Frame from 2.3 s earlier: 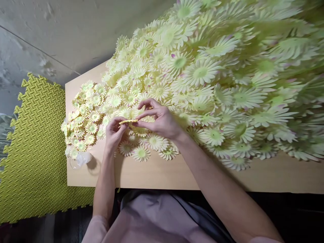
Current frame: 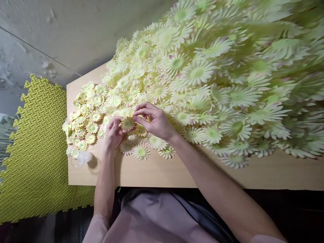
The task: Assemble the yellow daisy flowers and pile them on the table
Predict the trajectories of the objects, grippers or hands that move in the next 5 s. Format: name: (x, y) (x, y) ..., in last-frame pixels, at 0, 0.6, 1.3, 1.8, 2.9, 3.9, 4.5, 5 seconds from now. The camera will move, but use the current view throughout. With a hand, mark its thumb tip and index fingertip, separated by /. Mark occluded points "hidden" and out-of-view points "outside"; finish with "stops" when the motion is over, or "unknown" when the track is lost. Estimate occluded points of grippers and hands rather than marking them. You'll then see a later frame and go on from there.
left hand: (117, 120)/(122, 120) (131, 128)/(130, 123) (129, 125)/(127, 121) stops
right hand: (133, 119)/(132, 118) (132, 122)/(133, 124) (132, 127)/(129, 127) (132, 128)/(127, 127) (133, 127)/(129, 127) (132, 129)/(129, 127) (133, 125)/(133, 129) (134, 124)/(133, 127)

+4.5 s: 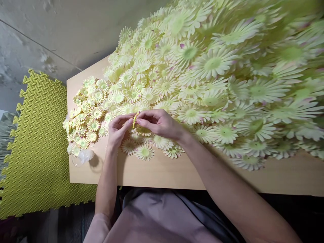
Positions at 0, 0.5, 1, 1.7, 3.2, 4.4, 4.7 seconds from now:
stack of yellow daisy petal layers: (135, 122) (135, 118) (134, 116) (129, 116) stops
left hand: (134, 121)/(133, 119) (132, 120)/(131, 119) (129, 121)/(129, 119) (123, 117)/(123, 119) (129, 120)/(129, 121) stops
right hand: (136, 122)/(136, 127) (137, 121)/(137, 125) (138, 118)/(139, 123) (136, 118)/(137, 121) (132, 126)/(132, 122) stops

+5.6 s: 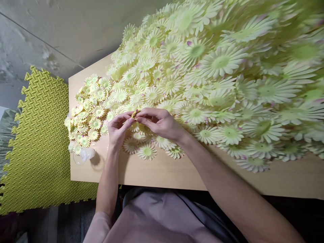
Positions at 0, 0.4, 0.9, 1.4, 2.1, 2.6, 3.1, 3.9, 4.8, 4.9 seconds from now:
pale yellow daisy petal layer: hidden hidden hidden hidden hidden hidden hidden hidden (141, 121) (149, 125)
left hand: (134, 120)/(131, 120) (134, 121)/(133, 120) (133, 120)/(133, 120) (132, 120)/(132, 120) (133, 120)/(129, 118) (134, 120)/(130, 118) (134, 120)/(131, 118) (133, 119)/(127, 114) (126, 116)/(120, 116) (126, 117)/(121, 116)
right hand: (136, 121)/(134, 121) (135, 123)/(134, 122) (136, 123)/(135, 123) (137, 122)/(134, 123) (136, 121)/(133, 122) (136, 121)/(133, 121) (138, 121)/(136, 122) (139, 120)/(138, 122) (151, 117)/(149, 120) (146, 116)/(146, 121)

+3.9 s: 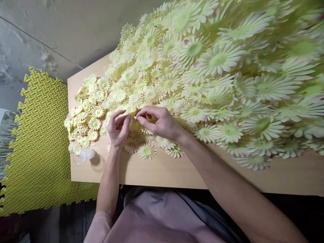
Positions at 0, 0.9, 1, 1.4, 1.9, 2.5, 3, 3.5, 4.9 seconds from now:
stack of yellow daisy petal layers: (133, 117) (130, 120) (130, 121) (132, 119) (128, 117) (116, 112) (133, 115) stops
pale yellow daisy petal layer: hidden (140, 121) (147, 125) hidden hidden hidden hidden hidden hidden
left hand: (131, 118)/(126, 113) (125, 116)/(119, 116) (125, 117)/(120, 116) (131, 119)/(125, 117) (121, 116)/(114, 116) (107, 113)/(102, 116) (123, 117)/(121, 113) (129, 118)/(123, 113) (130, 118)/(125, 114)
right hand: (138, 119)/(136, 121) (149, 116)/(148, 119) (145, 116)/(144, 121) (129, 128)/(138, 123) (140, 113)/(140, 116) (150, 101)/(155, 100) (132, 124)/(132, 119) (132, 127)/(132, 121) (134, 126)/(131, 122)

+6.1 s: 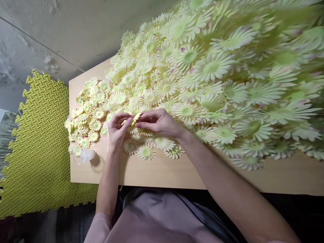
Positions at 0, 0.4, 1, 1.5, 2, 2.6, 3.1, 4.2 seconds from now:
stack of yellow daisy petal layers: (136, 119) (137, 119) (137, 119) (136, 118) (136, 119) (129, 118) (128, 115) (134, 119)
left hand: (132, 120)/(128, 117) (132, 121)/(129, 116) (133, 121)/(129, 117) (133, 122)/(131, 120) (133, 123)/(131, 119) (121, 116)/(120, 118) (121, 115)/(121, 118) (132, 120)/(132, 116)
right hand: (137, 128)/(134, 124) (137, 129)/(134, 124) (138, 128)/(135, 124) (136, 126)/(135, 124) (136, 125)/(135, 123) (145, 111)/(150, 119) (138, 122)/(143, 122) (135, 129)/(133, 123)

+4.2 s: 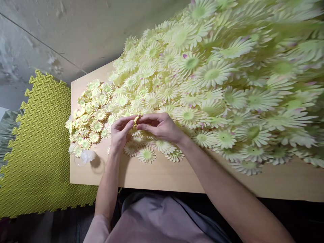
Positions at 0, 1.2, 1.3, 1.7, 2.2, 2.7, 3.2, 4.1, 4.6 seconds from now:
stack of yellow daisy petal layers: (136, 122) (135, 121) (134, 121) (131, 119) (124, 115) (129, 113) (138, 119) (135, 122) (124, 117)
pale yellow daisy petal layer: hidden hidden hidden (142, 119) (147, 107) hidden hidden hidden hidden
left hand: (134, 122)/(134, 118) (131, 120)/(130, 122) (129, 119)/(128, 123) (126, 117)/(125, 121) (116, 116)/(116, 118) (123, 117)/(122, 118) (135, 123)/(134, 120) (131, 120)/(129, 122) (119, 117)/(117, 119)
right hand: (137, 131)/(135, 125) (139, 121)/(136, 123) (139, 121)/(138, 124) (146, 114)/(146, 120) (157, 105)/(156, 108) (144, 118)/(145, 117) (136, 129)/(136, 123) (137, 126)/(137, 125) (150, 110)/(152, 118)

